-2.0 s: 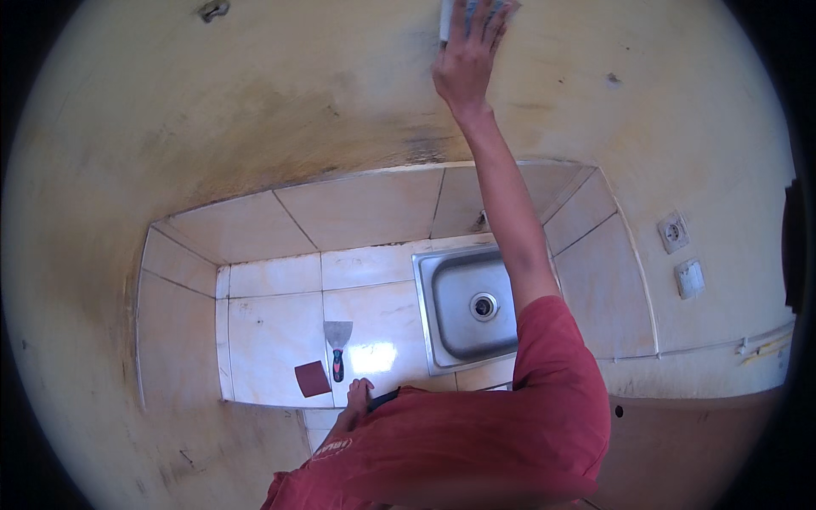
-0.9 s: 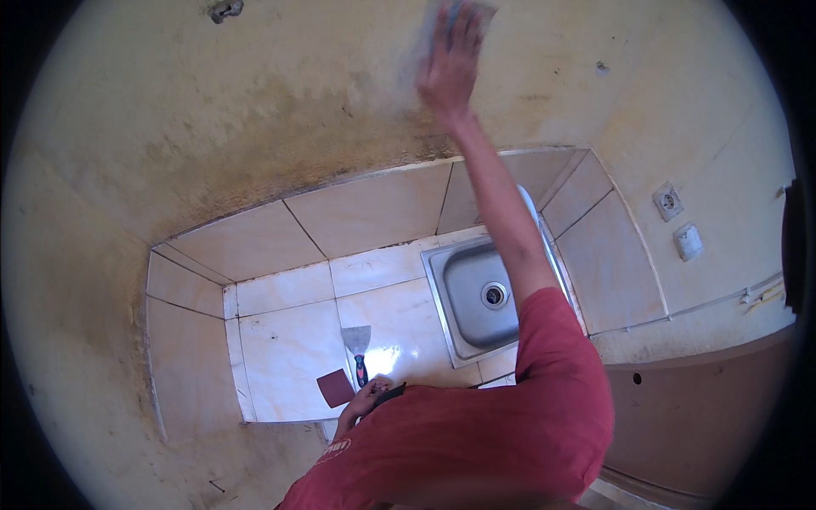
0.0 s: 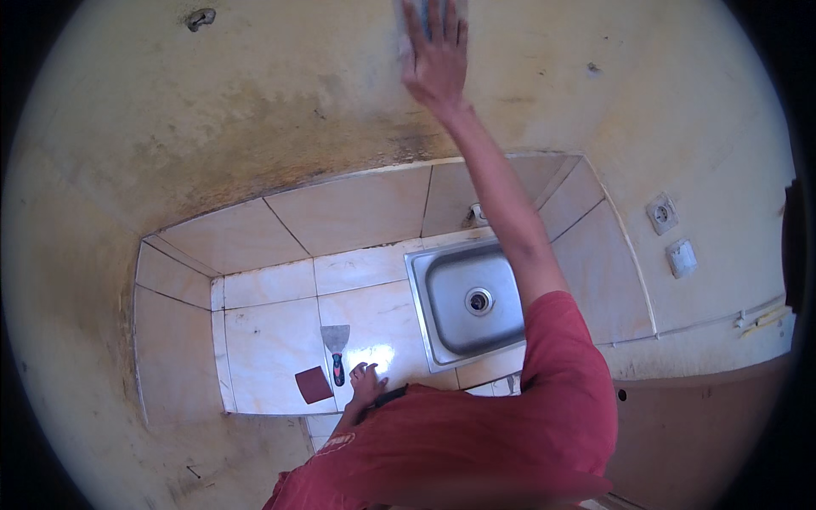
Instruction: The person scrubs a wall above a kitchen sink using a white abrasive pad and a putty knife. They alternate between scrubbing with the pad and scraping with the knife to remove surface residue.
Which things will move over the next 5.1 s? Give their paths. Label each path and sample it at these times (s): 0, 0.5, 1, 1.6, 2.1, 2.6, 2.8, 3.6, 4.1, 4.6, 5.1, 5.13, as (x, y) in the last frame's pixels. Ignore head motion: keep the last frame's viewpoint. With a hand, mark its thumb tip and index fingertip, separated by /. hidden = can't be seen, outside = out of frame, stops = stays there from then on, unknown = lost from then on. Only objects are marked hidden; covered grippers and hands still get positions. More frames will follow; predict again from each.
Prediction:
white abrasive pad with blue print: (431, 19) (450, 1) (430, 11) (465, 35) (501, 43) (530, 36) (532, 41) (453, 40) (465, 14) (459, 36) (466, 36) (466, 49)
left hand: (389, 380)/(375, 365) (402, 380)/(374, 355) (401, 379)/(374, 353) (400, 380)/(374, 354) (400, 381)/(373, 354) (377, 374)/(362, 360) (362, 357)/(352, 343) (348, 369)/(340, 359) (362, 357)/(353, 346) (374, 381)/(362, 369) (383, 385)/(360, 370) (382, 385)/(359, 369)
right hand: (409, 48)/(410, 4) (425, 10)/outside (405, 30)/outside (438, 49)/(442, 13) (468, 59)/(487, 23) (504, 47)/(521, 20) (524, 60)/(531, 24) (448, 55)/(431, 21) (456, 24)/outside (454, 47)/(443, 14) (457, 51)/(444, 19) (457, 56)/(446, 24)

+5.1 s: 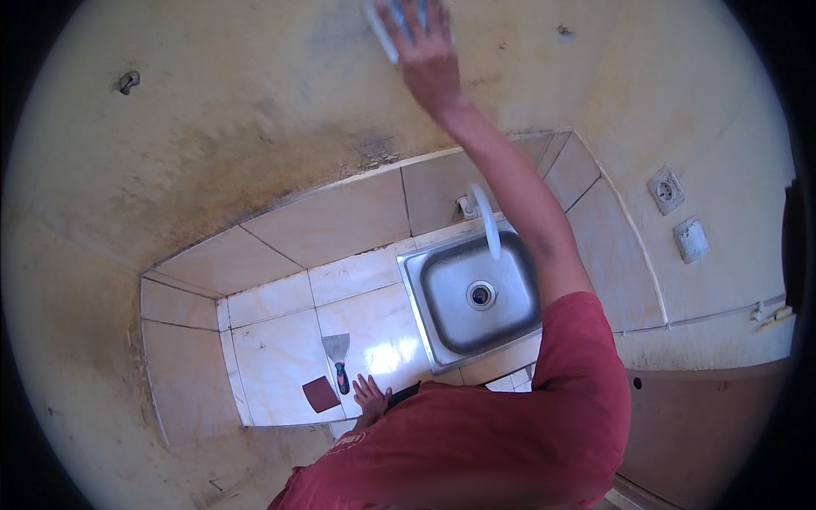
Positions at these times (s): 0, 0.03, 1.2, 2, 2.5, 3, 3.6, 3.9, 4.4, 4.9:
white abrasive pad with blue print: (405, 23) (409, 37) (394, 39) (428, 5) (419, 14) outside (425, 14) (442, 6) (440, 31) (430, 63)
right hand: (400, 41)/(376, 9) (401, 46)/(378, 15) (387, 56)/(366, 23) (427, 14)/outside (406, 33)/(386, 9) (433, 10)/outside (421, 45)/(396, 25) (435, 28)/outside (435, 51)/(419, 18) (432, 78)/(411, 46)

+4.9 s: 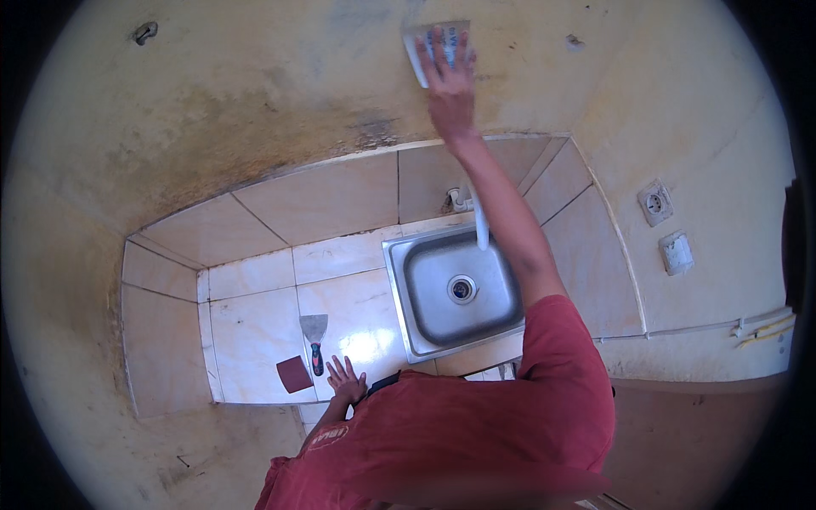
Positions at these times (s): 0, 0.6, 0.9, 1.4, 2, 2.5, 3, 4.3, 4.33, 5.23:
white abrasive pad with blue print: (437, 52) (471, 3) (454, 14) outside outside outside outside outside outside outside
right hand: (438, 67)/(422, 34) (454, 24)/outside (436, 38)/outside (434, 22)/outside outside (459, 8)/outside (446, 13)/outside outside outside outside

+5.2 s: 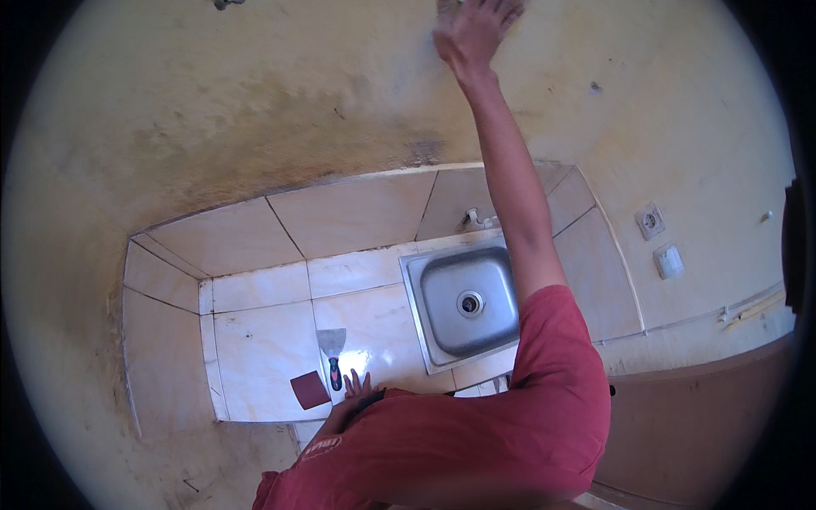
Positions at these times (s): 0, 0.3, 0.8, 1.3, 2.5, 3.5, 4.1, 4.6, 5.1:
white abrasive pad with blue print: (472, 9) (510, 11) (475, 14) (510, 19) (535, 25) (551, 21) (508, 18) (550, 26) (498, 41)
right hand: outside (470, 2)/outside (458, 16)/outside (506, 22)/outside (521, 31)/outside (530, 33)/outside (513, 35)/outside (536, 36)/(547, 6) (507, 62)/(508, 29)

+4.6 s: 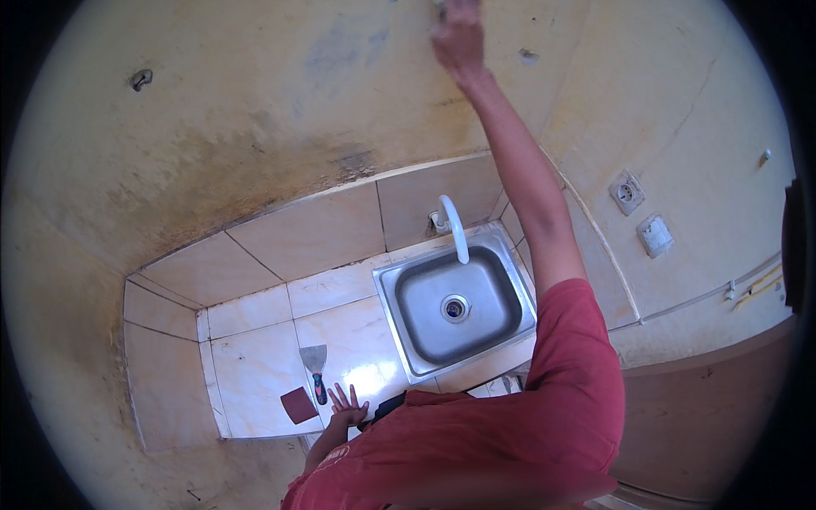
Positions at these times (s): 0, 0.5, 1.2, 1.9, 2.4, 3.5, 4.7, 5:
white abrasive pad with blue print: (449, 4) (399, 36) (424, 31) (459, 17) (407, 34) (391, 38) (467, 13) (426, 42)
right hand: (437, 19)/outside (416, 55)/(405, 21) (423, 40)/(429, 5) (441, 21)/outside (408, 50)/(402, 16) (410, 50)/(389, 23) (458, 46)/(445, 11) (434, 67)/(424, 28)

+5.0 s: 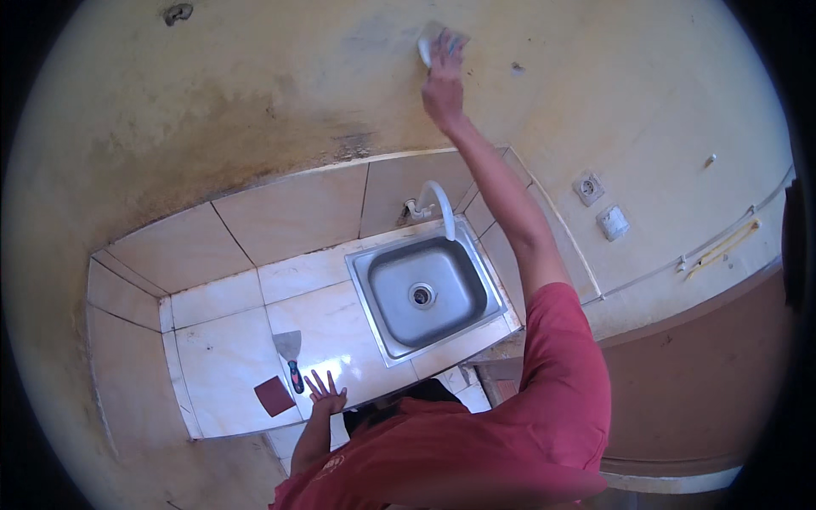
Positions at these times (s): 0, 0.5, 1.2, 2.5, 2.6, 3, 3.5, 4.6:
white abrasive pad with blue print: (441, 45) (445, 25) (425, 30) outside outside outside (453, 4) (474, 9)
left hand: (348, 389)/(328, 371) (342, 391)/(319, 374) (352, 397)/(331, 396) (350, 397)/(324, 388) stops
right hand: (442, 67)/(443, 32) (450, 36)/(457, 6) (433, 37)/(436, 7) (447, 14)/outside (454, 4)/outside (447, 3)/outside (448, 17)/outside (461, 21)/outside

